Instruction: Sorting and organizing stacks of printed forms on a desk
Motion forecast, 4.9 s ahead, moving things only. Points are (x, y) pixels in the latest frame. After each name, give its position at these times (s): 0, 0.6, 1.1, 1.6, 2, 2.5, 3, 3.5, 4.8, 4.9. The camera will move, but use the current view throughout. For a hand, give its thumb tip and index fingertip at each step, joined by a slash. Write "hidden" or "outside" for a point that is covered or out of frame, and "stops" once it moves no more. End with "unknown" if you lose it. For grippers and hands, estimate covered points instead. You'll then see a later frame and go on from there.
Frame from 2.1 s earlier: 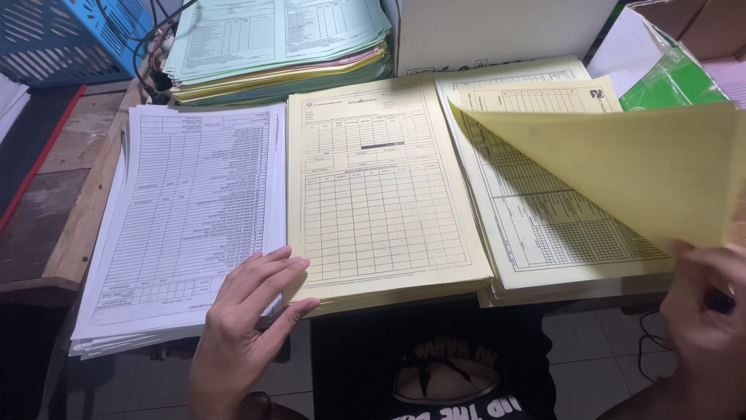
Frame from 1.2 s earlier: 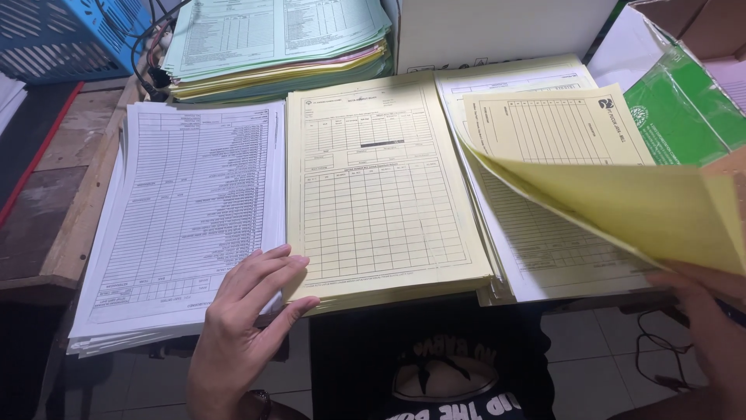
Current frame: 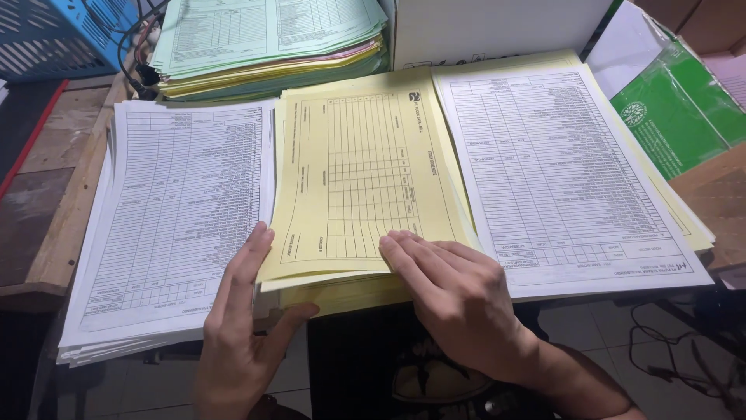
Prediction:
white checklist form: (557, 175) (554, 171) (553, 166) (543, 174) (383, 161) (235, 207) (170, 217) (191, 206) stops
pale yellow form with crest: hidden hidden (551, 172) (551, 172) (551, 172) (551, 172) (520, 166) (380, 174) stops
bunch of yellow grid forms with dark bar: hidden hidden hidden (658, 190) (658, 190) (658, 190) (658, 190) (658, 190) (566, 172) (569, 171)
left hand: (311, 306)/(269, 238) (326, 303)/(306, 254) (330, 302)/(308, 257) (333, 301)/(316, 259) (396, 316)/(415, 277) (208, 296)/(205, 287) (110, 332)/(140, 298) (129, 323)/(152, 293) (347, 300)/(353, 268) (349, 301)/(353, 268)
right hand: (417, 261)/(384, 246) (646, 285)/(590, 241) (630, 243)/(620, 238) (647, 254)/(601, 239) (421, 313)/(400, 288) (520, 310)/(521, 254) (610, 254)/(567, 239) (460, 248)/(424, 243) (667, 273)/(617, 239) (671, 279)/(629, 244)

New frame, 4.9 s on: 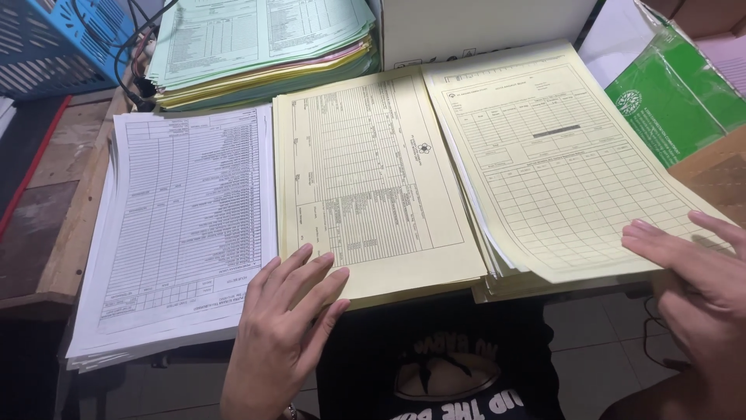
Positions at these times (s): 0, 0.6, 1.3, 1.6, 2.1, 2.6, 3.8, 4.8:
bunch of yellow grid forms with dark bar: (562, 169) (562, 159) (576, 179) (565, 169) (400, 217) (379, 190) stops
left hand: (344, 306)/(347, 273) (345, 308)/(348, 271) (346, 308)/(349, 272) (347, 306)/(349, 270) (340, 314)/(332, 272) (317, 316)/(261, 247) (329, 314)/(315, 264) (324, 309)/(314, 260)
right hand: (672, 276)/(628, 241) (683, 241)/(652, 225) (651, 265)/(640, 244) (659, 243)/(675, 247) (484, 290)/(457, 273) (422, 262)/(397, 258) (527, 296)/(536, 230) (682, 250)/(645, 239)

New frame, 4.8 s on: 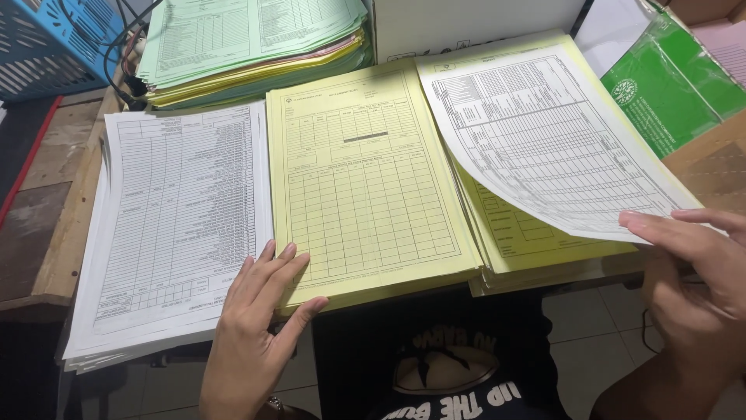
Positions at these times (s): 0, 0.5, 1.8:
white form with dense table: (545, 149) (542, 151) (355, 204)
yellow form with crest: (513, 233) (524, 230) (551, 154)
left hand: (321, 305)/(309, 256) (321, 305)/(310, 256) (332, 295)/(347, 277)
right hand: (670, 235)/(636, 226) (629, 238)/(613, 236) (483, 275)/(486, 249)

